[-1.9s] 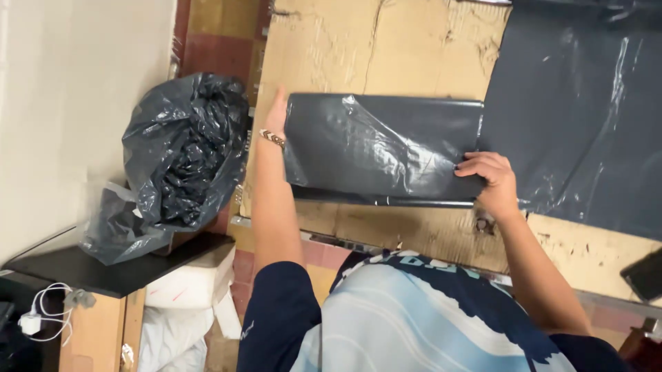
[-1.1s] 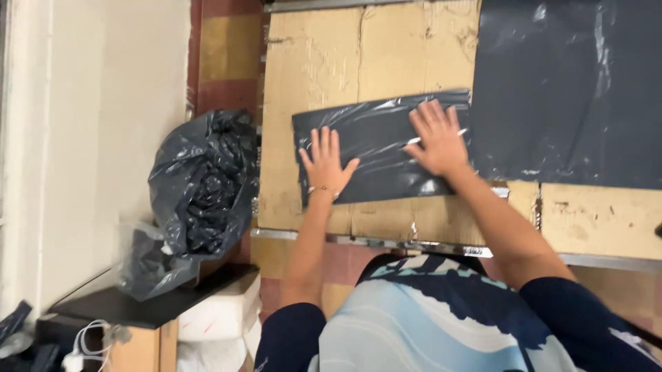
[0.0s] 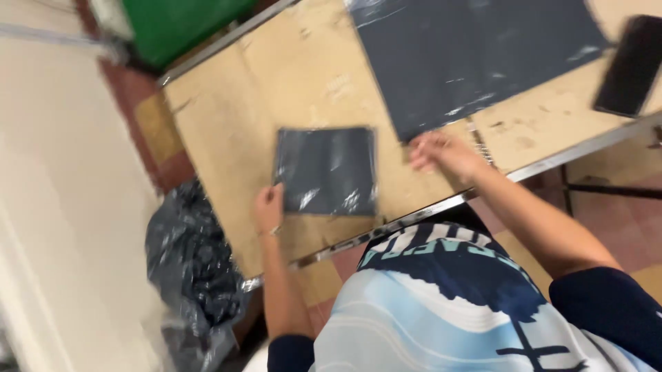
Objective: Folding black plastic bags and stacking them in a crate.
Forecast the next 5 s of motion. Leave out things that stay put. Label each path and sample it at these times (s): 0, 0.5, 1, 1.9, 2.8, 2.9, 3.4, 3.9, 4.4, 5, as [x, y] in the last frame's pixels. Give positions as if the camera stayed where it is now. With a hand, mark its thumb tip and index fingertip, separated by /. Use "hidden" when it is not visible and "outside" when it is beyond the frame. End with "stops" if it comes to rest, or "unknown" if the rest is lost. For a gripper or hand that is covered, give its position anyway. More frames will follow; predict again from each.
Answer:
black plastic bag: [326, 172] [292, 186] stops
black plastic bag: [476, 54] [440, 25] outside [504, 84] [423, 45] [423, 44] [429, 29] [449, 91] [447, 84] [499, 89]
left hand: [281, 185]/[279, 189] [434, 151]/[419, 118] [467, 131]/[439, 90] [373, 90]/[374, 72] [336, 56]/[328, 59] [341, 54]/[327, 54] [392, 45]/[400, 39] [354, 91]/[346, 84] [407, 156]/[402, 154] [442, 55]/[447, 93]
right hand: [418, 144]/[414, 142] [544, 39]/[603, 11] outside outside outside outside outside [554, 74]/[537, 70] [473, 149]/[459, 114] [530, 131]/[515, 134]

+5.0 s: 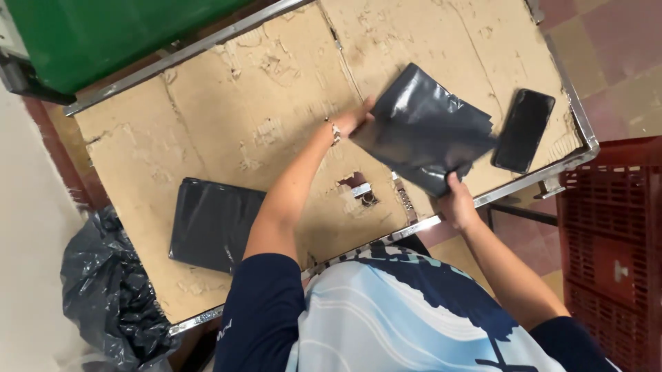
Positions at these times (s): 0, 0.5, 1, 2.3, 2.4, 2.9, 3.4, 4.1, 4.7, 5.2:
black plastic bag: [424, 129] [430, 129] [454, 169] [222, 227] [223, 228] [390, 218] outside hidden hidden hidden
left hand: [372, 97]/[378, 130] [388, 112]/[369, 104] [372, 195]/[365, 200] [196, 204]/[169, 197] [197, 201]/[175, 194] [384, 258]/[374, 244] [452, 209]/[454, 199] [358, 224]/[357, 224] [243, 258]/[232, 276] [239, 220]/[233, 232]
right hand: [448, 172]/[437, 172] [454, 162]/[448, 162] [438, 179]/[429, 176] [249, 301]/[223, 279] [241, 302]/[220, 275] [430, 219]/[436, 199] outside [653, 199]/outside [359, 150]/[375, 128] [360, 148]/[375, 126]

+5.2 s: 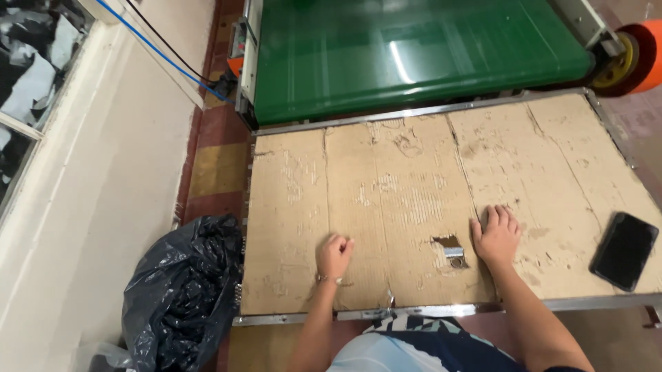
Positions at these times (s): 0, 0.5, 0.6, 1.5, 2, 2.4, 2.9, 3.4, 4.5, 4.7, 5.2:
black plastic bag: hidden hidden hidden hidden hidden [329, 21] [338, 77] [339, 151] [343, 183] [345, 178] [359, 229]
black plastic bag: hidden hidden hidden hidden hidden hidden [472, 67] [503, 158] stops
left hand: [354, 242]/[345, 251] [354, 241]/[344, 250] [354, 240]/[344, 249] [354, 236]/[348, 240] [366, 177]/[360, 176] [359, 136]/[355, 139] [332, 122]/[339, 125] [343, 209]/[343, 216] [333, 272]/[306, 242] [297, 266]/[295, 251] outside/[263, 370]
right hand: [472, 221]/[489, 207] [471, 220]/[489, 206] [471, 219]/[489, 205] [471, 220]/[486, 207] [475, 171]/[479, 167] [472, 133]/[470, 132] [476, 95]/[465, 105] [450, 194]/[421, 202] [394, 211]/[391, 198] [402, 201]/[393, 185] [532, 273]/[513, 263]

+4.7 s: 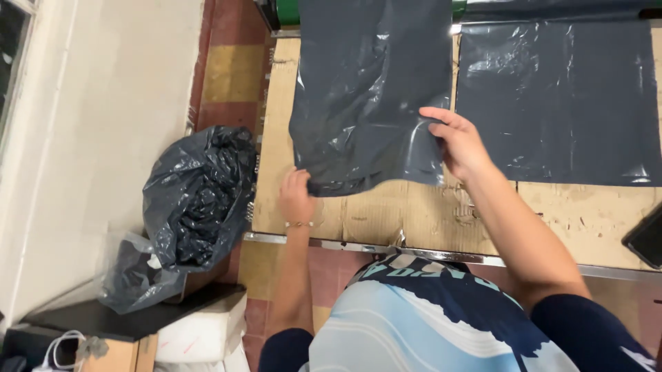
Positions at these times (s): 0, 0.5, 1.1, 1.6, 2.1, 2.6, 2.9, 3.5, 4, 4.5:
black plastic bag: [372, 98] [389, 172] [389, 116] [391, 106] [397, 144] [396, 157] [397, 156] [401, 158] [409, 176] [397, 172]
left hand: [307, 187]/[307, 172] [245, 319]/[266, 286] [316, 122]/[309, 122] [400, 129]/[389, 109] [299, 115]/[333, 113] [326, 181]/[306, 156] [326, 203]/[332, 191] [343, 210]/[341, 212] [365, 164]/[369, 173] [359, 154]/[348, 152]
right hand: [433, 134]/[426, 113] [568, 236]/[549, 221] [450, 65]/[456, 67] [432, 50]/[442, 47] [465, 125]/[467, 121] [486, 186]/[468, 170] [473, 190]/[470, 178] [392, 214]/[385, 195] [430, 217]/[422, 225] [489, 183]/[489, 181]

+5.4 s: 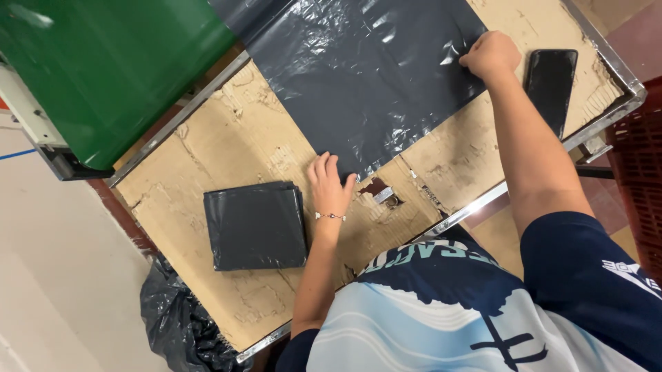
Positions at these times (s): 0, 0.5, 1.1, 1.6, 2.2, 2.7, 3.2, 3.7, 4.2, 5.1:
black plastic bag: [362, 72] [360, 69] [353, 59] [374, 86] [405, 144] [357, 94] [351, 88] [374, 117] [387, 147] [436, 152]
left hand: [352, 174]/[335, 158] [362, 172]/[347, 156] [381, 179]/[344, 155] [345, 212]/[349, 215] [264, 169]/[265, 195] [272, 108]/[273, 119] [343, 106]/[331, 95] [269, 132]/[316, 115] [291, 155]/[290, 153] [443, 187]/[434, 190]
right hand: [463, 60]/[470, 60] [477, 47]/[500, 33] [455, 41]/[461, 43] [520, 51]/[539, 14] [555, 17]/outside outside outside [414, 24]/[416, 16] [492, 129]/[463, 128] [431, 224]/[424, 205]

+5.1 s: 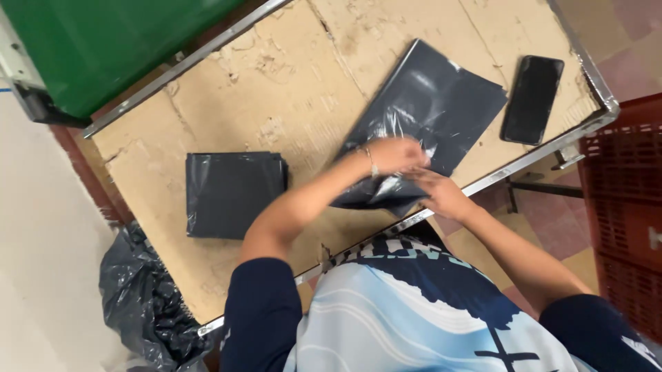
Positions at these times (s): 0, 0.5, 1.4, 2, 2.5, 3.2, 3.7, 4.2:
black plastic bag: [424, 126] [444, 111] [230, 190] [246, 193] [376, 229] outside outside outside
left hand: [427, 159]/[417, 164] [398, 102]/[381, 96] [182, 200]/[173, 205] [206, 185]/[188, 185] [352, 220]/[336, 206] outside outside outside
right hand: [410, 200]/[406, 181] [473, 132]/[461, 138] [273, 193]/[273, 186] [278, 195]/[287, 153] [390, 212]/[385, 192] outside outside outside

